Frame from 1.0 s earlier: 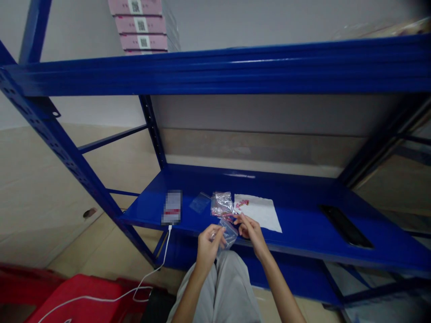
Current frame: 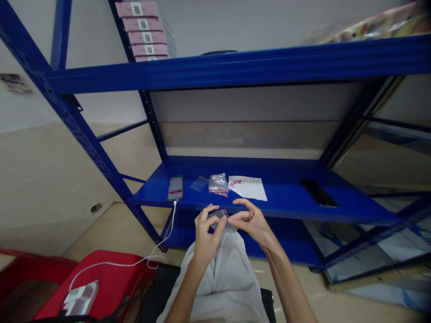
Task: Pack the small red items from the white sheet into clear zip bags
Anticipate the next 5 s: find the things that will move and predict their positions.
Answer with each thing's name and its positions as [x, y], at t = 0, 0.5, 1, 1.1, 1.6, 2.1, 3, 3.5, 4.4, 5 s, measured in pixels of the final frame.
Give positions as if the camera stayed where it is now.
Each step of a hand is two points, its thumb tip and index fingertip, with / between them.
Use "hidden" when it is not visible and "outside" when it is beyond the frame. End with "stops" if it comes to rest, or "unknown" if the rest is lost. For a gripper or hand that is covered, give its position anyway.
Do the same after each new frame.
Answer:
clear zip bag: [223, 218] [227, 216] [233, 208] [234, 207] [232, 215] [220, 223] [206, 205] [206, 201] [214, 189] [205, 193]
left hand: [223, 219]/[223, 229] [223, 221]/[228, 229] [230, 222]/[233, 225] [230, 221]/[233, 223] [225, 222]/[229, 224] [221, 221]/[227, 223] [210, 207]/[208, 194] [213, 204]/[207, 191] [216, 192]/[214, 184] [205, 183]/[211, 182]
right hand: [230, 221]/[232, 203] [230, 231]/[230, 213] [238, 223]/[235, 205] [239, 222]/[236, 204] [240, 218]/[238, 215] [225, 224]/[218, 225] [234, 183]/[234, 184] [231, 182]/[232, 184] [218, 184]/[215, 184] [231, 183]/[232, 184]

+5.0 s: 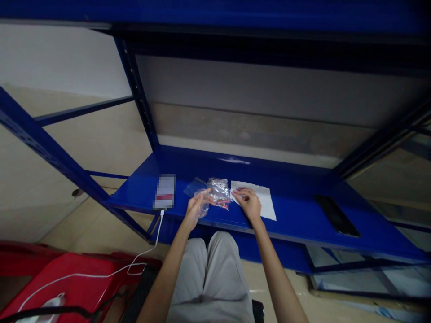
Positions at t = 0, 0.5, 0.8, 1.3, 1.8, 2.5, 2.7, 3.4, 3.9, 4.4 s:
clear zip bag: [203, 205] [221, 207] [215, 205] [213, 212] [209, 221] [210, 223] [208, 226] [193, 245] [185, 232] [204, 225]
left hand: [203, 194]/[210, 190] [230, 212]/[227, 195] [222, 209]/[221, 196] [222, 212]/[219, 201] [217, 221]/[214, 207] [220, 225]/[217, 209] [222, 230]/[217, 211] [191, 229]/[203, 213] [186, 218]/[196, 207] [214, 226]/[210, 209]
right hand: [235, 193]/[236, 193] [235, 192]/[235, 193] [227, 200]/[226, 199] [237, 199]/[233, 197] [237, 193]/[235, 192] [226, 204]/[223, 201] [215, 223]/[213, 220] [242, 201]/[242, 197] [234, 191]/[236, 191] [212, 218]/[211, 215]

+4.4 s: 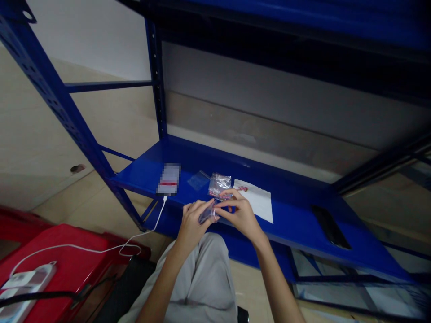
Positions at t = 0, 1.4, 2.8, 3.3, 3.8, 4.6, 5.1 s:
clear zip bag: [208, 214] [213, 210] [222, 214] [229, 219] [236, 232] [238, 269] [245, 282]
left hand: [217, 216]/[215, 200] [222, 213]/[221, 200] [230, 217]/[227, 203] [233, 221]/[232, 207] [237, 235]/[239, 227] [231, 247]/[229, 243] [234, 262]/[233, 258]
right hand: [218, 207]/[216, 205] [239, 193]/[239, 193] [241, 193]/[238, 192] [246, 206]/[239, 201] [249, 229]/[245, 225] [252, 261]/[243, 252] [262, 277]/[251, 271]

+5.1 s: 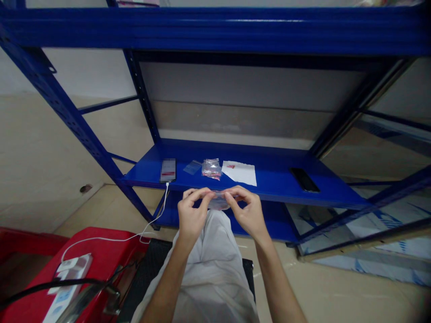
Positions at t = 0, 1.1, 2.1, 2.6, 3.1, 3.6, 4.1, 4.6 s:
clear zip bag: [218, 200] [220, 201] [210, 189] [210, 178] [211, 168] stops
clear zip bag: [193, 168] [193, 168] [193, 168] [193, 168] [193, 168] [193, 168] [189, 176] [200, 201]
left hand: [211, 193]/[212, 193] [216, 194]/[215, 191] [205, 177]/[210, 179] [207, 169]/[208, 167] [195, 168]/[197, 169] [196, 173]/[197, 170] [189, 178]/[193, 175] [192, 201]/[197, 196]
right hand: [226, 194]/[222, 195] [224, 193]/[222, 194] [214, 175]/[213, 182] [211, 167]/[215, 163] [214, 159]/[220, 155] [211, 171]/[211, 171] [215, 188]/[215, 185] [200, 200]/[201, 189]

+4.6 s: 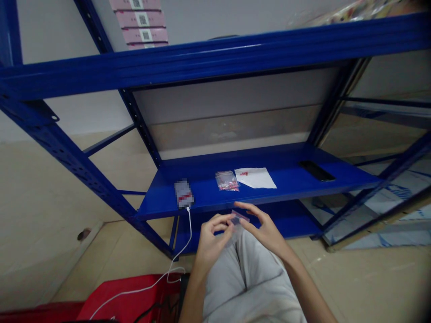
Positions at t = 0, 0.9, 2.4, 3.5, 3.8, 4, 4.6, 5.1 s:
clear zip bag: [237, 220] [243, 218] [206, 207] [213, 212] [221, 212] [220, 224] [229, 217] [233, 196]
left hand: [234, 224]/[235, 216] [236, 214]/[232, 216] [207, 211]/[211, 215] [213, 221]/[215, 221] [217, 226]/[224, 224] [221, 227]/[225, 228] [228, 221]/[233, 226] [241, 204]/[237, 190]
right hand: [241, 220]/[236, 207] [250, 217]/[248, 207] [210, 213]/[212, 201] [216, 219]/[216, 210] [224, 223]/[224, 210] [228, 226]/[228, 218] [238, 220]/[230, 221] [234, 198]/[230, 195]

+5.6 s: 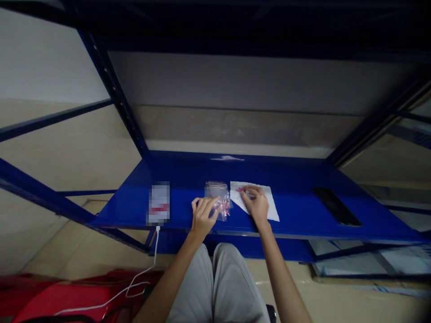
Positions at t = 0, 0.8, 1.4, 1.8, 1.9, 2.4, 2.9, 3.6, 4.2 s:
clear zip bag: [217, 209] [213, 208] [212, 208] [212, 209] [213, 209] [211, 208] [210, 207] stops
right hand: [244, 191]/[245, 189] [230, 196]/[229, 195] [221, 204]/[218, 201] [217, 205]/[216, 206] [215, 205]/[214, 209] [243, 193]/[243, 191] [242, 189]/[243, 189] [214, 213]/[210, 212] [241, 191]/[241, 190]

